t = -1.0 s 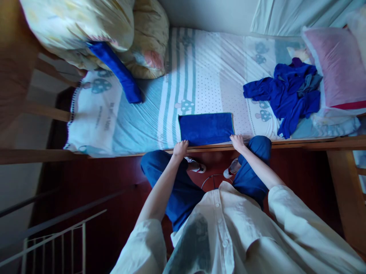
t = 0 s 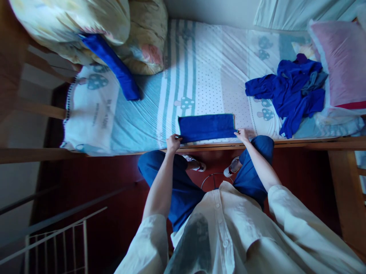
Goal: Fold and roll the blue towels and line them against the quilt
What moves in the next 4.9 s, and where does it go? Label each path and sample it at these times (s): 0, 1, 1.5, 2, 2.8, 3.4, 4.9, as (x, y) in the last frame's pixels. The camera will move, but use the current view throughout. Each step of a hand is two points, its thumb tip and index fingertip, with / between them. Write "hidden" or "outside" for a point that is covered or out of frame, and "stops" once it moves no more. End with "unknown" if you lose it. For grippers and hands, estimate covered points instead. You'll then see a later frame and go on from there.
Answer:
left hand: (181, 137)/(180, 136) (181, 138)/(181, 136) (189, 143)/(187, 133) (185, 141)/(187, 134) (183, 144)/(187, 138) (182, 138)/(182, 135) (180, 134)/(178, 133)
right hand: (231, 131)/(236, 134) (232, 131)/(235, 134) (229, 137)/(227, 130) (232, 135)/(228, 130) (234, 138)/(228, 134) (233, 133)/(230, 130) (232, 129)/(234, 128)

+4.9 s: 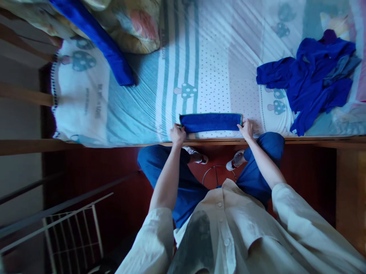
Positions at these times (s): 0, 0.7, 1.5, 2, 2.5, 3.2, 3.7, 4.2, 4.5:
blue towel with green edge: (210, 123) (211, 122) (211, 126) (211, 122) (211, 122) (211, 121) (209, 116) (205, 116) (172, 97)
left hand: (182, 127)/(180, 124) (188, 130)/(191, 122) (184, 131)/(188, 126) (183, 121)/(182, 118) (183, 121)/(182, 117) (185, 121)/(180, 119) (186, 112)/(184, 108) (175, 107)/(175, 100) (160, 103)/(151, 85)
right hand: (238, 122)/(241, 122) (237, 128)/(231, 120) (236, 128)/(232, 122) (235, 119)/(237, 117) (234, 118)/(237, 117) (236, 119)/(238, 115) (217, 119)/(221, 103) (179, 118)/(182, 112) (126, 80)/(144, 80)

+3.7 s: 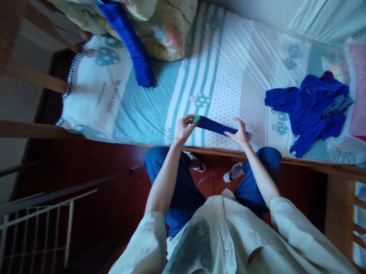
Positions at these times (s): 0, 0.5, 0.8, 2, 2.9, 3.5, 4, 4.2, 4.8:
blue towel with green edge: (218, 128) (216, 130) (189, 108) (128, 43) (129, 45) stops
long blue towel: (307, 140) (307, 140) (307, 140) (307, 140) (307, 140) (307, 140) (307, 140) (306, 142) (269, 141)
left hand: (200, 122)/(197, 118) (196, 119)/(195, 112) (182, 113)/(175, 95) (147, 75)/(138, 69) (159, 91)/(141, 76) (221, 144)/(227, 131) (220, 145)/(227, 130) (220, 146)/(227, 131) (224, 146)/(228, 136)
right hand: (226, 132)/(231, 118) (195, 128)/(198, 123) (160, 91)/(174, 93) outside (151, 65)/(164, 48) (265, 126)/(268, 120) (292, 154)/(298, 152) (296, 152)/(296, 151) (236, 151)/(237, 147)

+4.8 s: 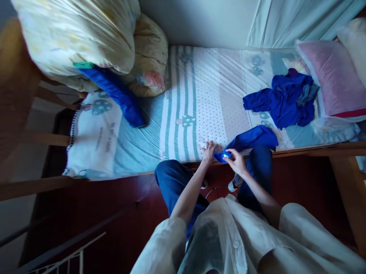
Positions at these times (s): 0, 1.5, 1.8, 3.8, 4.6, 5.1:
long blue towel: (250, 139) (211, 265) (197, 250) (157, 186) (185, 193) (183, 206)
left hand: (216, 155)/(219, 144) (199, 249)/(204, 228) (174, 239)/(176, 220) unknown
right hand: (225, 156)/(226, 152) (213, 224)/(216, 212) (215, 211)/(211, 204) (274, 172)/(270, 169) unknown

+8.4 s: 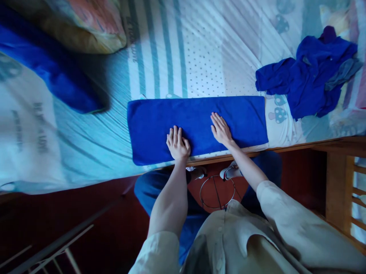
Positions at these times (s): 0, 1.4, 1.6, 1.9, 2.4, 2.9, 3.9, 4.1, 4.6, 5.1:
left hand: (185, 138)/(181, 127) (185, 137)/(181, 126) (184, 137)/(181, 127) (210, 135)/(211, 123) (159, 133)/(164, 125) (170, 126)/(171, 117) (138, 103)/(132, 94) (131, 93)/(127, 97) (189, 125)/(185, 114) (188, 125)/(184, 113)
right hand: (212, 125)/(208, 115) (201, 133)/(202, 121) (201, 133)/(202, 120) (205, 132)/(202, 120) (202, 133)/(202, 120) (202, 133)/(202, 120) unknown

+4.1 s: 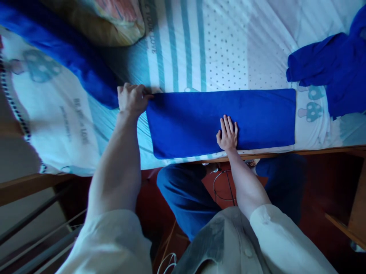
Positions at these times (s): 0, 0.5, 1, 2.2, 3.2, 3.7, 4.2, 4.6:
long blue towel: (220, 122) (216, 122) (216, 122) (212, 120) (209, 119) (205, 119) (202, 119) (207, 120)
left hand: (150, 87)/(147, 91) (206, 121)/(203, 109) (206, 121)/(201, 108) (206, 121)/(202, 107) (206, 121)/(200, 108) (234, 167)/(232, 156) (227, 151)/(228, 151) (228, 148)/(230, 152)
right hand: (219, 131)/(219, 116) (219, 131)/(219, 116) (216, 129)/(216, 115) (283, 95)/(288, 84) unknown

